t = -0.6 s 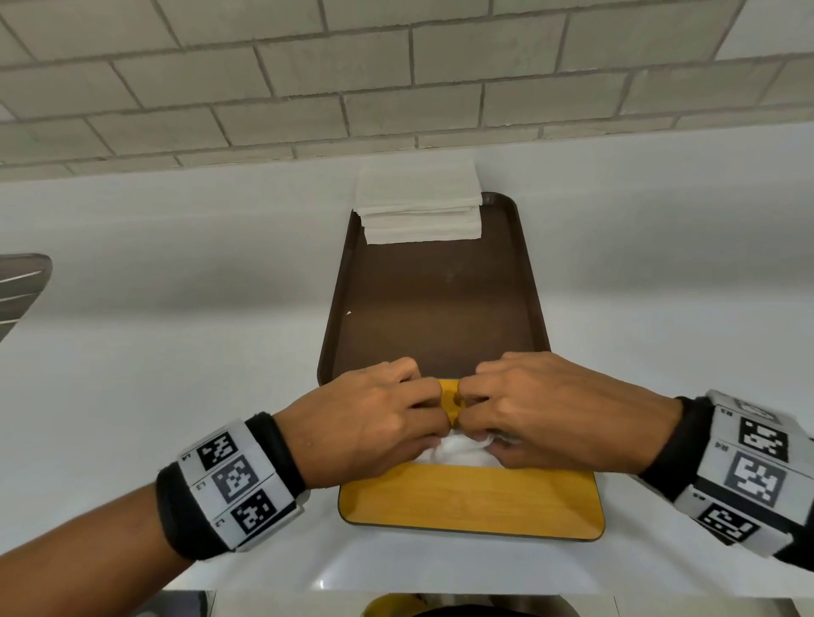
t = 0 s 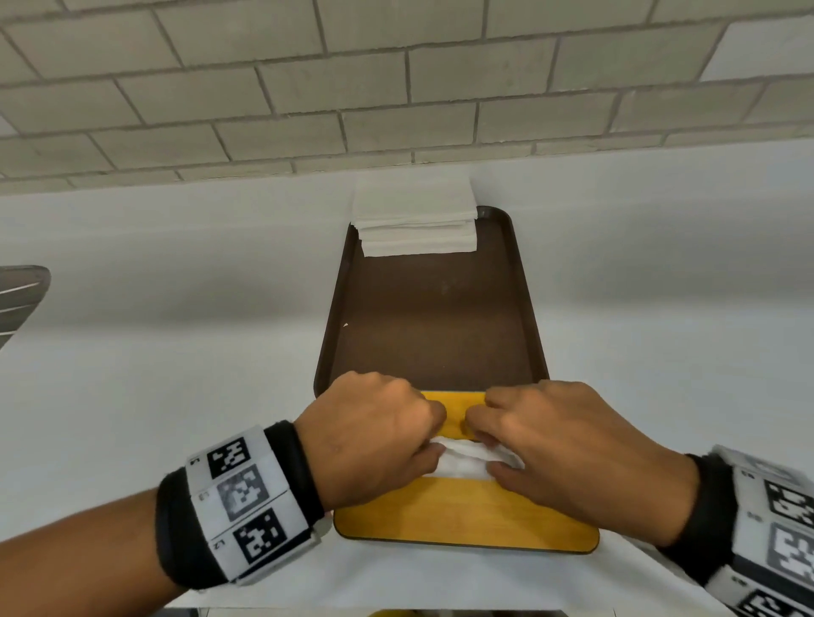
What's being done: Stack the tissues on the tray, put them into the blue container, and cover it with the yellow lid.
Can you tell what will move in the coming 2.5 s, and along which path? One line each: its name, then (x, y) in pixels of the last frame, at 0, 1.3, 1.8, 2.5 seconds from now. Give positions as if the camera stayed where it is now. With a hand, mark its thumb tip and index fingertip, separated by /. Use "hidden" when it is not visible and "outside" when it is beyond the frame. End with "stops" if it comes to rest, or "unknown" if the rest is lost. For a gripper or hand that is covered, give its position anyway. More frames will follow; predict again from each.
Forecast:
left hand: (455, 439)/(420, 437) (421, 420)/(380, 422) (421, 434)/(367, 445) (418, 433)/(373, 444)
right hand: (498, 480)/(504, 465) (490, 412)/(498, 425) (501, 430)/(519, 431) (494, 435)/(501, 431)

